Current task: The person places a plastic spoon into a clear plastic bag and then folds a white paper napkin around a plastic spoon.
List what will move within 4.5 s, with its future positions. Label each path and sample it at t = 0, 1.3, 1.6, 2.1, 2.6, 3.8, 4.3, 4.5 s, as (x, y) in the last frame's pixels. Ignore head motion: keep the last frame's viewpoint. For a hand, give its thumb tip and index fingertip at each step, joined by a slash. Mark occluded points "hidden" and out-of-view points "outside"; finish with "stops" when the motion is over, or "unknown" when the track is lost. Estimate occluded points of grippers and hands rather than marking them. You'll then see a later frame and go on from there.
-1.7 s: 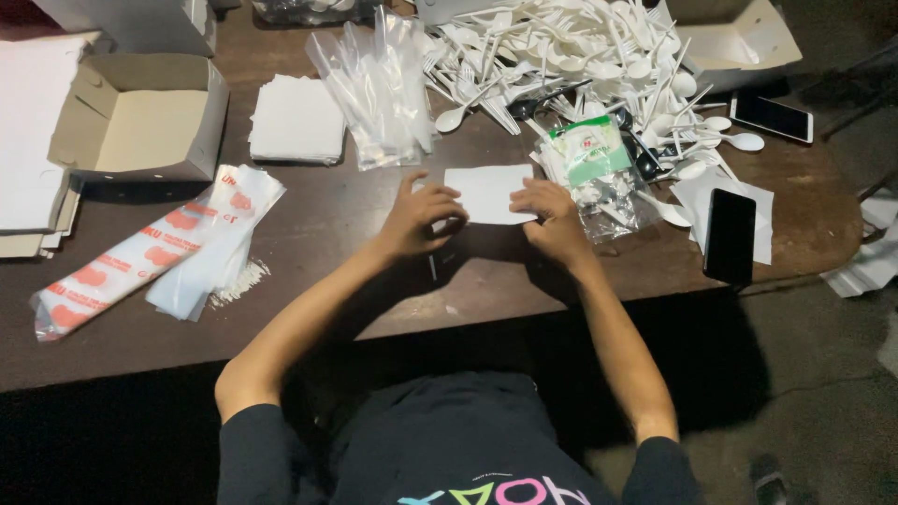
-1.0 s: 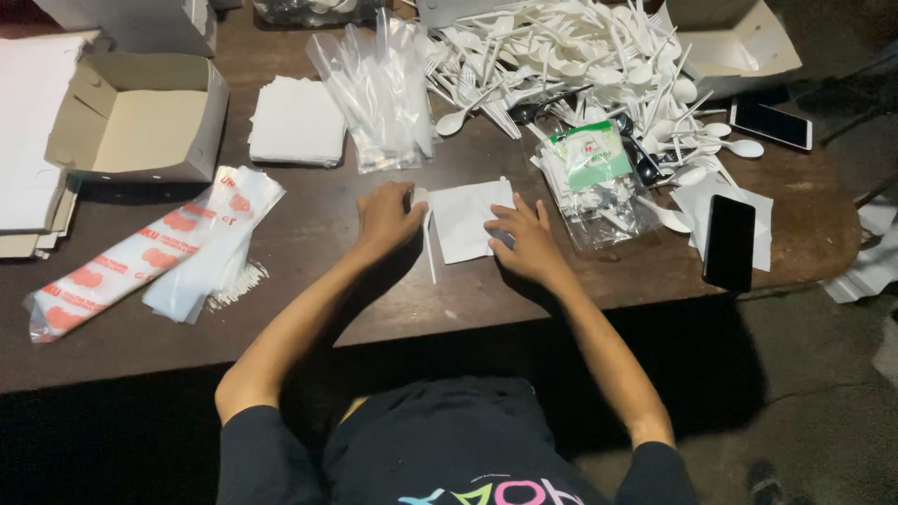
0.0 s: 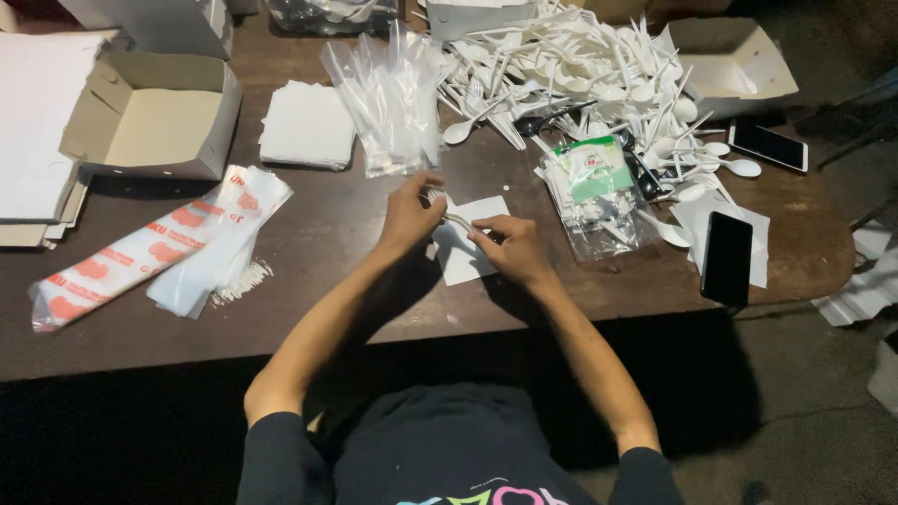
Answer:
white plastic utensil: (456, 220) (468, 231) (466, 232) (470, 244) hidden hidden hidden hidden
left hand: (444, 198)/(445, 181) (458, 225)/(453, 224) (456, 225)/(450, 225) (451, 224)/(445, 223) (445, 229)/(456, 210) (467, 236)/(468, 223) (457, 242)/(468, 211) (451, 236)/(462, 208)
right hand: (471, 233)/(470, 221) (490, 214)/(507, 190) (488, 215)/(491, 208) (475, 252)/(471, 244) (470, 246)/(472, 246) (480, 236)/(480, 224) stops

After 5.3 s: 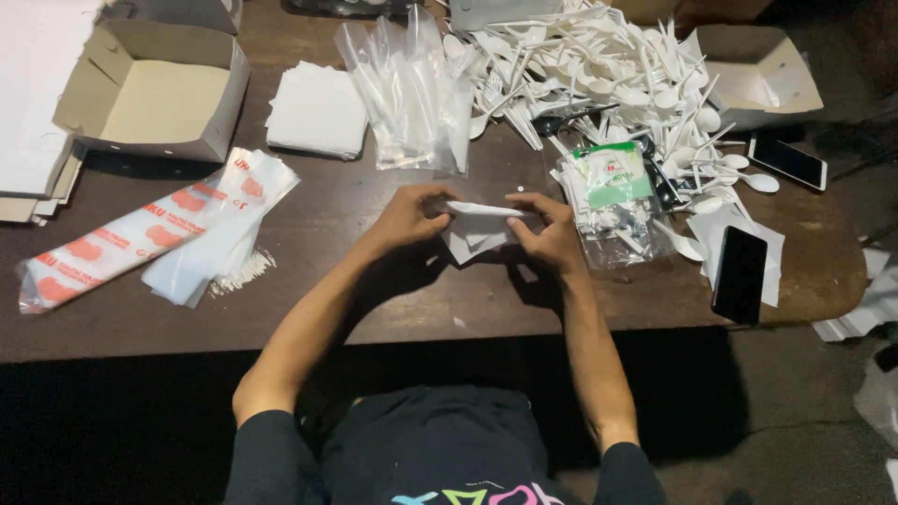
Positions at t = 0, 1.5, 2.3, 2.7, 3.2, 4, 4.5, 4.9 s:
white paper napkin: (481, 229) (473, 247) (466, 239) (468, 234) (467, 232) (475, 237) (477, 230) (462, 231)
left hand: (453, 222)/(462, 201) (466, 239)/(477, 225) (476, 230)/(477, 226) (469, 231)/(474, 226) (467, 227)/(472, 228) (467, 237)/(460, 226) (469, 231)/(452, 215) (447, 210)/(438, 201)
right hand: (510, 221)/(505, 204) (491, 219)/(482, 211) (491, 210)/(486, 202) (499, 215)/(492, 205) (505, 215)/(494, 210) (495, 238)/(492, 230) (494, 236)/(497, 228) (486, 215)/(487, 206)

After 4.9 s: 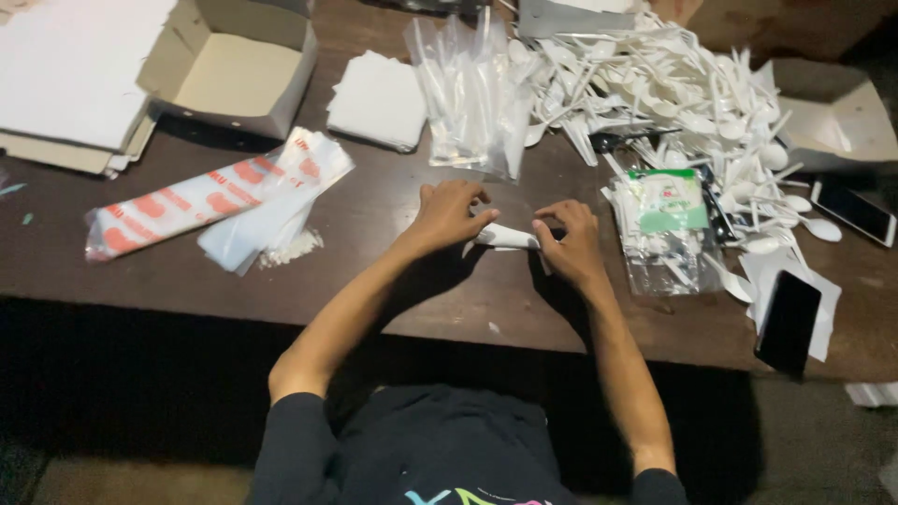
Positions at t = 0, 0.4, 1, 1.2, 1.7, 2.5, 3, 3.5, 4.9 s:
narrow clear plastic bag: hidden hidden (251, 233) (252, 237) (303, 208) (524, 192) (525, 195) (527, 200) (480, 202)
left hand: (497, 215)/(488, 204) (313, 228)/(305, 217) (244, 265)/(240, 261) (257, 259)/(250, 255) (297, 195)/(251, 149) (531, 197)/(529, 180) (509, 211)/(505, 196) (488, 216)/(486, 216) (419, 220)/(420, 195)
right hand: (535, 224)/(537, 216) (374, 223)/(375, 215) (293, 251)/(271, 232) (284, 245)/(271, 236) (314, 185)/(314, 185) (537, 186)/(541, 185) (531, 201)/(551, 194) (569, 185)/(576, 195) (544, 203)/(571, 169)

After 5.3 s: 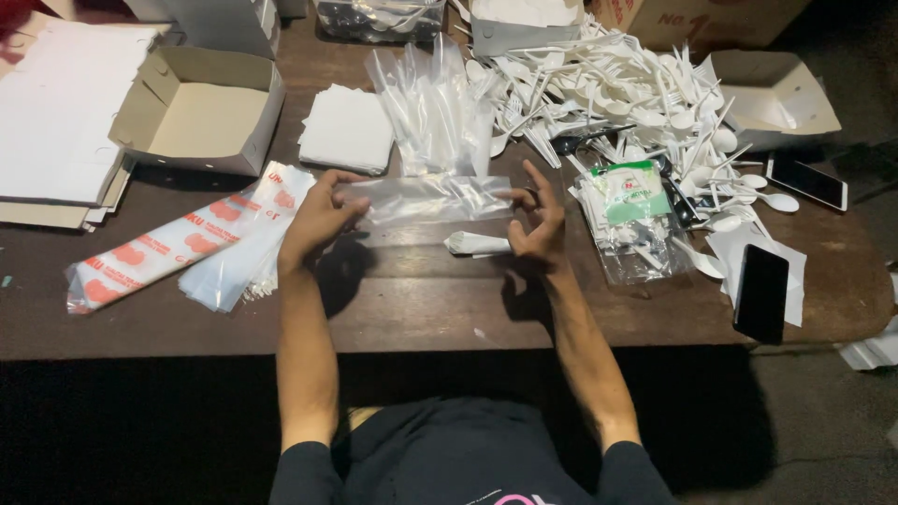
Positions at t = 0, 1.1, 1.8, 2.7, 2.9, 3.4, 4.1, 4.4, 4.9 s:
white paper napkin: (491, 244) (479, 242) (503, 212) (544, 205) (544, 203) (563, 181) (520, 194) (500, 198) (484, 212)
white plastic utensil: hidden hidden hidden (553, 174) (557, 171) (595, 157) (554, 170) (541, 177) hidden
narrow clear plastic bag: (428, 201) (436, 183) (440, 187) (417, 246) (420, 244) (439, 246) (448, 230) stops
left hand: (369, 203)/(360, 181) (362, 175)/(360, 177) (365, 176)/(364, 178) (470, 234)/(464, 234) (475, 229)/(470, 229) (486, 226)/(486, 222) (481, 211)/(481, 207) stops
right hand: (507, 218)/(526, 161) (479, 243)/(479, 227) (499, 223)/(502, 207) (542, 185)/(561, 165) (547, 183)/(570, 163) (574, 165)/(625, 159) (527, 181)/(583, 155) (532, 180)/(558, 157) (506, 196)/(516, 196)

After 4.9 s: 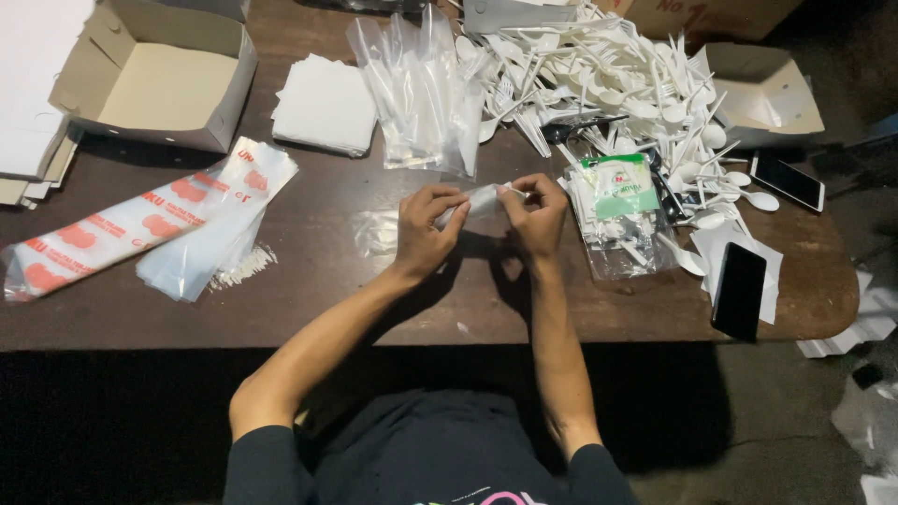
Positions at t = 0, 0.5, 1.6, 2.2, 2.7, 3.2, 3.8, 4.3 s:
white paper napkin: (474, 203) (450, 213) (452, 232) (434, 246) (427, 245) (427, 245) (427, 245) (458, 219)
narrow clear plastic bag: (438, 219) (430, 222) (445, 235) (433, 247) (427, 243) (427, 243) (427, 243) (454, 223)
paper-wrapped toothpick: hidden hidden hidden hidden hidden (659, 272) (685, 285) (547, 204)
left hand: (469, 205)/(468, 200) (465, 203)/(464, 198) (444, 240)/(444, 212) (397, 228)/(392, 210) (556, 251)/(556, 240) (624, 285)/(642, 244) (628, 268)/(625, 239) (478, 222)/(462, 210)
right hand: (499, 188)/(510, 189) (507, 185)/(500, 193) (501, 195)/(504, 185) (459, 190)/(461, 185) (632, 249)/(637, 249) (647, 267)/(657, 258) (712, 303)/(709, 310) (566, 210)/(567, 207)

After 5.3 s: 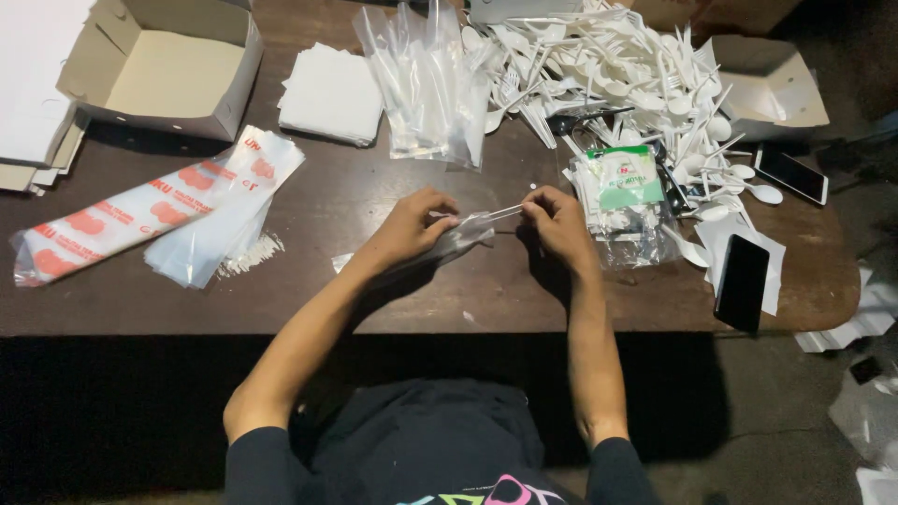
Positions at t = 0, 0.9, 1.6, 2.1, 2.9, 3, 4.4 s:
white paper napkin: (439, 245) (441, 252) (441, 241) (429, 245) (431, 230) (431, 228) (470, 198)
narrow clear plastic bag: (421, 247) (427, 252) (424, 241) (404, 246) (406, 233) (406, 230) (470, 191)
paper-wrapped toothpick: (502, 212) (481, 245) (472, 230) (455, 235) hidden hidden hidden
left hand: (458, 223)/(458, 213) (445, 261)/(451, 218) (447, 236)/(438, 229) (440, 235)/(432, 229) (434, 206)/(434, 200) (433, 203)/(433, 197) (460, 171)/(458, 155)
right hand: (520, 206)/(517, 208) (504, 229)/(503, 228) (500, 223)/(497, 229) (475, 236)/(478, 235) (479, 247)/(473, 224) (478, 246)/(475, 222) (500, 144)/(500, 144)

